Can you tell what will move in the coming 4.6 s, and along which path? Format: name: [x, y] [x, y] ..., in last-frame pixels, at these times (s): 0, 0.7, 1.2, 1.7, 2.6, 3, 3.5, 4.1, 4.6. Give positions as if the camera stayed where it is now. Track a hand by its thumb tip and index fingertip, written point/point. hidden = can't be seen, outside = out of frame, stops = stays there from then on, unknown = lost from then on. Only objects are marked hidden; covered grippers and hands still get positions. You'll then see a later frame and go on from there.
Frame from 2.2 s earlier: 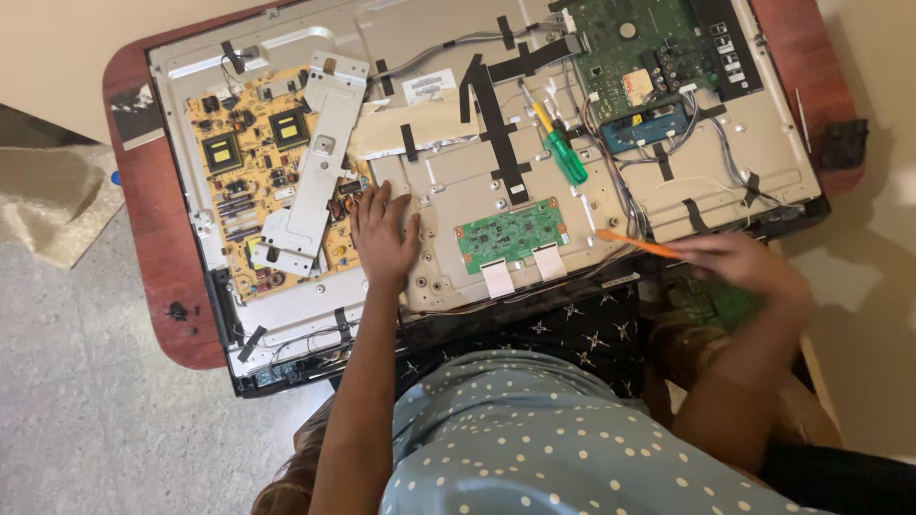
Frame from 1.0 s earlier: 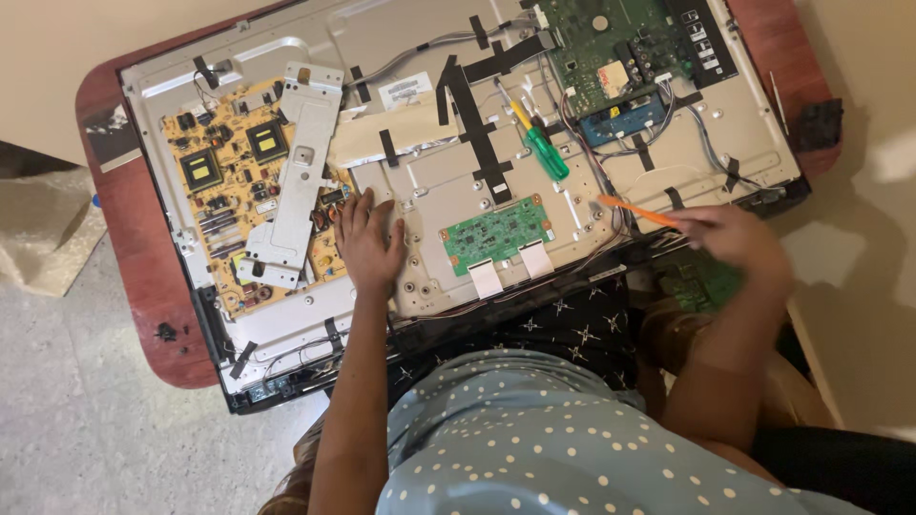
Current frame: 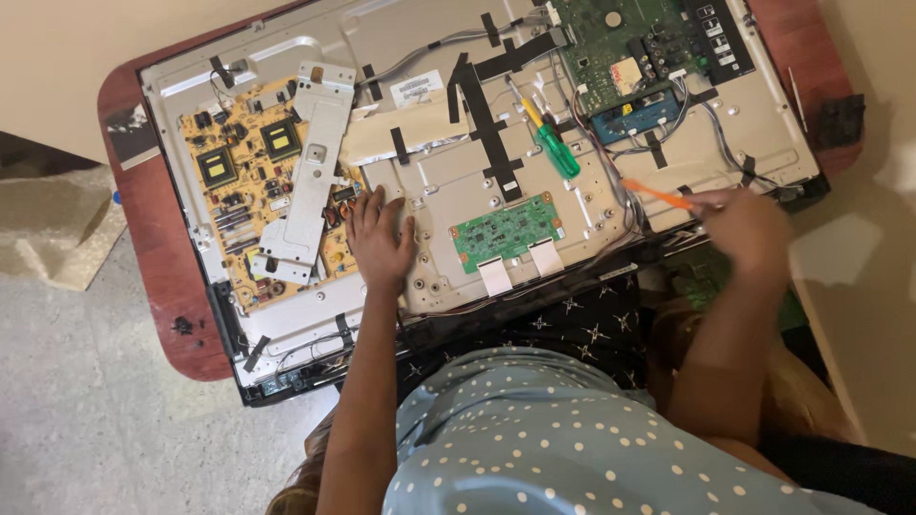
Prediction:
orange toothbrush: [673, 200] [678, 245] [696, 210] [739, 196] [694, 232] [666, 243] [700, 221] [698, 235] [709, 216]
bundle of thin grey and red wires: [550, 279] [550, 279] [550, 279] [550, 279] [563, 199] [572, 221] [573, 225] [572, 243] [559, 231]
left hand: [410, 220]/[401, 201] [410, 219]/[401, 202] [412, 219]/[403, 203] [503, 238]/[515, 222] [552, 207]/[555, 196] [563, 230]/[566, 219] [563, 234]/[567, 224] [558, 249]/[565, 242] [533, 241]/[541, 231]
right hand: [693, 214]/[691, 202] [718, 250]/[700, 241] [731, 225]/[720, 212] [762, 228]/[760, 216] [728, 250]/[722, 235] [702, 251]/[697, 237] [714, 236]/[713, 224] [737, 249]/[734, 235] [734, 229]/[730, 217]

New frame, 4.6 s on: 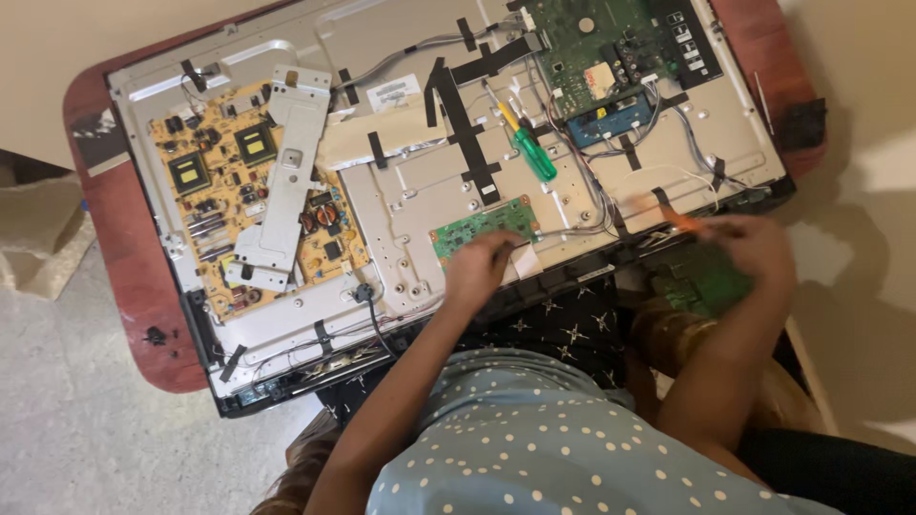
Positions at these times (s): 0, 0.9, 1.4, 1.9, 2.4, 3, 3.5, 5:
orange toothbrush: [681, 222] [577, 241] [442, 259] [515, 236] [577, 232] [585, 242] [639, 230] [529, 192]
bundle of thin grey and red wires: [535, 236] [491, 221] [491, 219] [490, 229] [493, 223] [511, 228] [516, 238] [496, 245]
left hand: [511, 247]/[518, 237] [438, 240]/[435, 232] [413, 249]/[419, 259] [401, 247]/[410, 244] [429, 260]/[450, 225] [510, 266]/[501, 222] [500, 263]/[506, 235] [438, 260]/[420, 224]
right hand: [705, 234]/[701, 223] [583, 252]/[565, 239] [480, 285]/[456, 258] [535, 254]/[520, 239] [601, 248]/[584, 226] [609, 252]/[588, 236] [672, 249]/[653, 231] [548, 213]/[534, 192]

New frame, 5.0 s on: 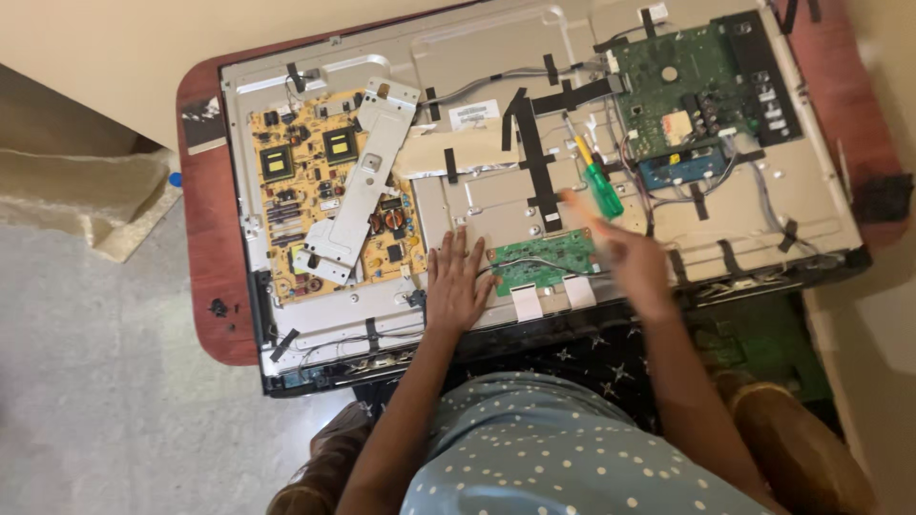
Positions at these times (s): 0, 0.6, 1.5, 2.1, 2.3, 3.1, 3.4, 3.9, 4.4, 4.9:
orange toothbrush: [591, 220] [520, 227] [660, 130] [675, 123] [667, 133] [629, 117] [640, 132] [642, 123] [659, 137] [655, 170]
left hand: [490, 273]/[478, 236] [447, 231]/[427, 201] stops
right hand: [607, 243]/[596, 220] [544, 243]/[527, 226] [685, 145]/[684, 140] [678, 152]/[673, 139] [679, 152]/[671, 135] [641, 136]/[632, 118] [654, 153]/[643, 132] [655, 140]/[646, 124] [679, 162]/[673, 142] [670, 193]/[664, 173]

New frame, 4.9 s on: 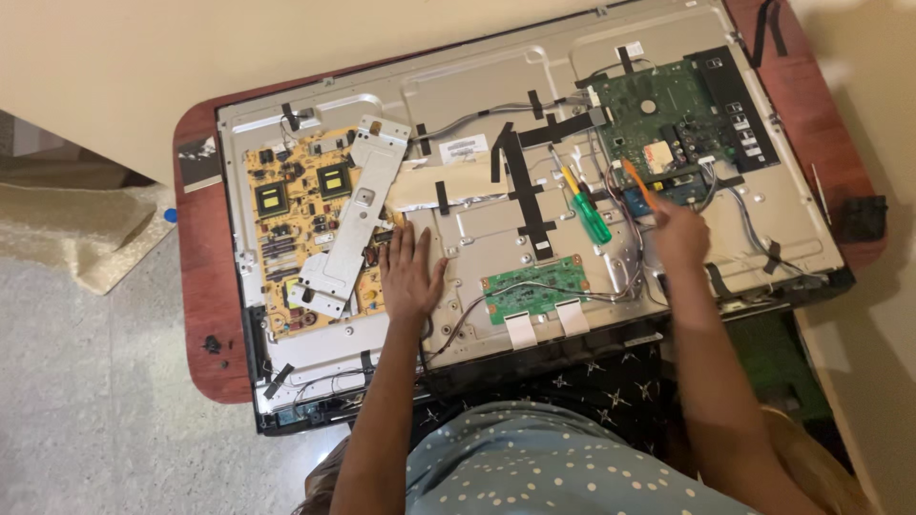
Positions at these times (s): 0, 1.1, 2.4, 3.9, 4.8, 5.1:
orange toothbrush: [644, 192] [666, 199] [673, 179] [673, 235] [710, 217] [704, 218]
right hand: [660, 213]/[654, 194] [676, 219]/[668, 201] [692, 208]/[686, 188] [695, 256]/[688, 232] [735, 238]/[725, 214] [721, 241]/[715, 220]

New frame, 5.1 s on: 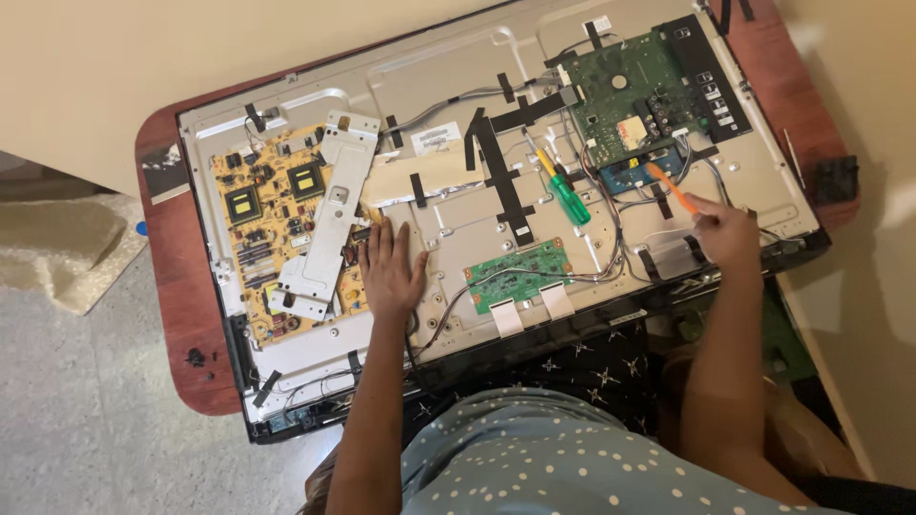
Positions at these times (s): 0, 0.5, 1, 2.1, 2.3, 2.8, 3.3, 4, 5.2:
orange toothbrush: [680, 195] [691, 173] [693, 186] [684, 174] [688, 195] [662, 204] [672, 142] [678, 145] [679, 136]
right hand: [698, 216]/[690, 196] [707, 199]/[703, 177] [702, 207]/[701, 187] [694, 199]/[696, 178] [696, 219]/[696, 197] [682, 226]/[680, 205] [684, 163]/[681, 142] [692, 166]/[686, 147] [696, 153]/[692, 139]

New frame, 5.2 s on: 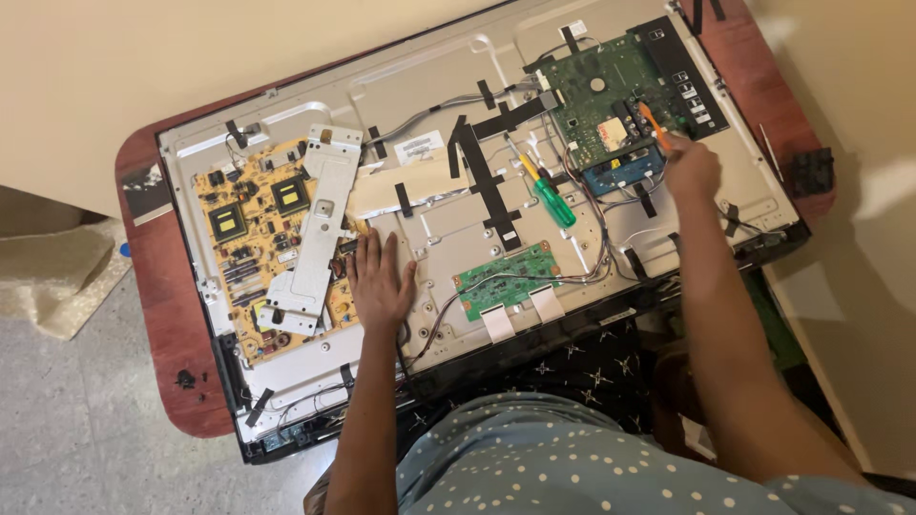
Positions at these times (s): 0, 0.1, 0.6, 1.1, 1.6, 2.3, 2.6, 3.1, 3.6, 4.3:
orange toothbrush: [658, 134] [659, 135] [669, 160] [667, 169] [662, 158] [661, 157] [660, 154] [654, 165] [654, 161] [659, 150]
right hand: [676, 151]/[671, 137] [672, 154]/[671, 138] [678, 182]/[679, 161] [674, 191]/[675, 167] [671, 188]/[672, 164] [670, 183]/[673, 161] [666, 178]/[665, 161] [655, 178]/[653, 162] [656, 185]/[656, 170] [665, 169]/[666, 149]

